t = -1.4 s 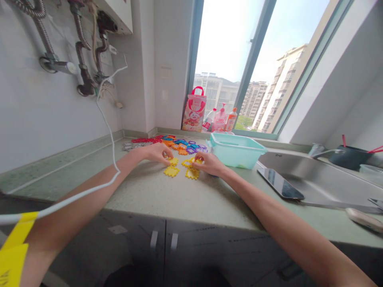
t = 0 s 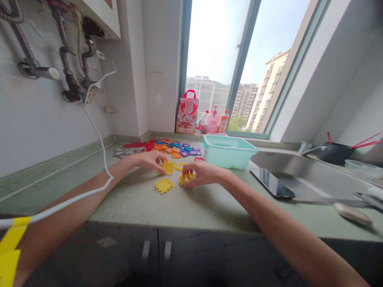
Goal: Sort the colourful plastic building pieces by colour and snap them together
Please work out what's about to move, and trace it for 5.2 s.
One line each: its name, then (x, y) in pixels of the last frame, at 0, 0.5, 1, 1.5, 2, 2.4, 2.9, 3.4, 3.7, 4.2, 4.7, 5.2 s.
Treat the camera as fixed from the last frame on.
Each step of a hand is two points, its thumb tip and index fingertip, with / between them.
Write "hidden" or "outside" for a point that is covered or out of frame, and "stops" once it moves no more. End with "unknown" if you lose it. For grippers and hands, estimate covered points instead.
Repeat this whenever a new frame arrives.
bunch of yellow building pieces: (187, 178) (189, 174) (188, 172) (185, 163) (186, 166) (187, 166) (186, 164) (188, 162) (212, 135) hidden hidden hidden
yellow toothed building piece: (168, 167) (166, 172) (167, 171) (174, 172) (169, 173) (170, 172) (172, 172) (170, 171) (170, 170) (170, 171) (179, 172) (193, 152)
left hand: (166, 174)/(167, 167) (166, 170)/(170, 162) (160, 177)/(167, 165) (169, 178)/(172, 171) (161, 177)/(166, 169) (165, 177)/(168, 169) (168, 178)/(171, 170) (166, 177)/(167, 170) (166, 177)/(168, 169) (167, 177)/(167, 170) (177, 179)/(178, 173) (177, 179)/(181, 163)
right hand: (185, 187)/(184, 179) (188, 181)/(186, 175) (188, 181)/(186, 175) (183, 166)/(184, 161) (184, 167)/(186, 165) (187, 170)/(188, 165) (185, 169)/(185, 164) (188, 168)/(186, 161) (211, 140)/(212, 134) (216, 140)/(221, 136) (180, 177)/(177, 174) (193, 156)/(193, 152)

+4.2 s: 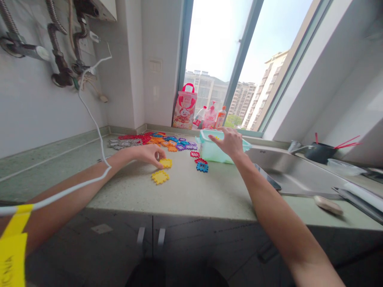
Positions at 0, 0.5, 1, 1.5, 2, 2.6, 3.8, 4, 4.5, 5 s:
yellow toothed building piece: (166, 163) (175, 164) (189, 145) hidden hidden hidden hidden hidden hidden hidden
yellow toothed building piece: (160, 177) (160, 177) (160, 177) (160, 177) (159, 177) (170, 172) hidden hidden hidden hidden
red toothed building piece: (194, 155) (194, 155) (194, 155) (194, 155) (194, 155) (194, 155) (194, 155) (194, 155) (190, 161) (178, 163)
left hand: (162, 169)/(163, 162) (173, 171)/(173, 166) (172, 171)/(177, 156) (173, 168)/(174, 164) (171, 164)/(173, 164) (171, 163)/(171, 163) (171, 160)/(170, 155) stops
right hand: (212, 135)/(217, 131) (175, 170)/(172, 166) (189, 149)/(189, 145) (215, 132)/(218, 127) (166, 188)/(162, 184) (174, 177)/(175, 174) (192, 148)/(189, 145) (192, 154)/(193, 154) (188, 166)/(186, 164) (181, 169)/(176, 166)

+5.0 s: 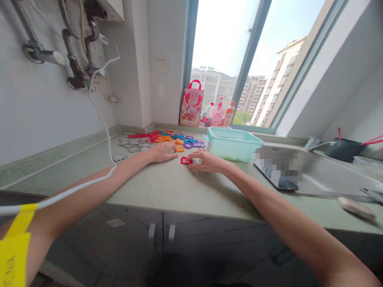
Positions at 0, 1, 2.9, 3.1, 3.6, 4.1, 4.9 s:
red toothed building piece: (186, 160) (187, 160) (195, 155) stops
pile of grey building pieces: (135, 145) (133, 144) (155, 159) (159, 159) (165, 164) (168, 168) (167, 173)
left hand: (178, 156)/(177, 152) (166, 144)/(159, 138) (158, 150)/(146, 151) (160, 145)/(155, 144) (167, 156)/(166, 155) (172, 149)/(177, 145) (173, 156)/(173, 153)
right hand: (190, 167)/(184, 164) (191, 167)/(188, 164) (195, 164)/(195, 164) (195, 165)/(195, 165) (196, 165)/(195, 165) (194, 161)/(190, 159) (190, 167)/(193, 165)

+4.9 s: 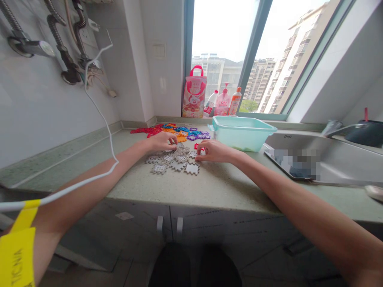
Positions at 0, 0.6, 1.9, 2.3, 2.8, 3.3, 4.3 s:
grey toothed building piece: (193, 155) (196, 153) (191, 151) (190, 149) (211, 122) (219, 119) (251, 113)
right hand: (195, 159)/(198, 157) (198, 157)/(196, 151) (188, 156)/(189, 151) (189, 157)/(188, 150) (211, 127)/(213, 121) (218, 122)/(221, 121) (252, 113)/(254, 109)

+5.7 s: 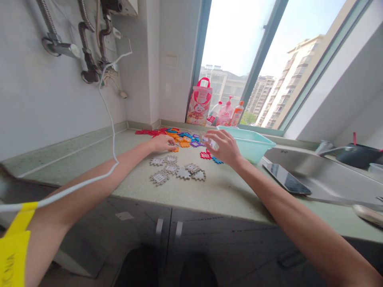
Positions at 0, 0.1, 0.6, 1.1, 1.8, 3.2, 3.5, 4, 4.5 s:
grey toothed building piece: (206, 142) (214, 130) hidden hidden hidden hidden hidden hidden hidden
solid grey building piece: hidden hidden (173, 141) (198, 148) (233, 123) hidden hidden hidden hidden
left hand: (177, 149)/(174, 147) (177, 149)/(174, 147) (177, 148)/(176, 141) (196, 156)/(201, 144) (181, 154)/(175, 155) (180, 159)/(180, 153) (183, 158)/(183, 152) (181, 158)/(182, 152) (180, 160)/(182, 152)
right hand: (207, 143)/(204, 138) (216, 135)/(213, 129) (228, 128)/(227, 132) (198, 155)/(195, 150) (230, 127)/(236, 123) (202, 156)/(194, 155) (207, 160)/(194, 164) (200, 165)/(197, 163) (201, 161)/(198, 159)

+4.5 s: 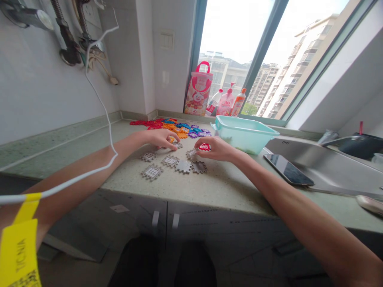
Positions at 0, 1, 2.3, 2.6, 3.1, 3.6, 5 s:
grey lattice building piece: (193, 154) (198, 136) (228, 119) (226, 119) (222, 121) stops
right hand: (198, 152)/(195, 150) (202, 138)/(200, 134) (226, 121)/(228, 117) (224, 123)/(227, 119) (221, 125)/(224, 122) stops

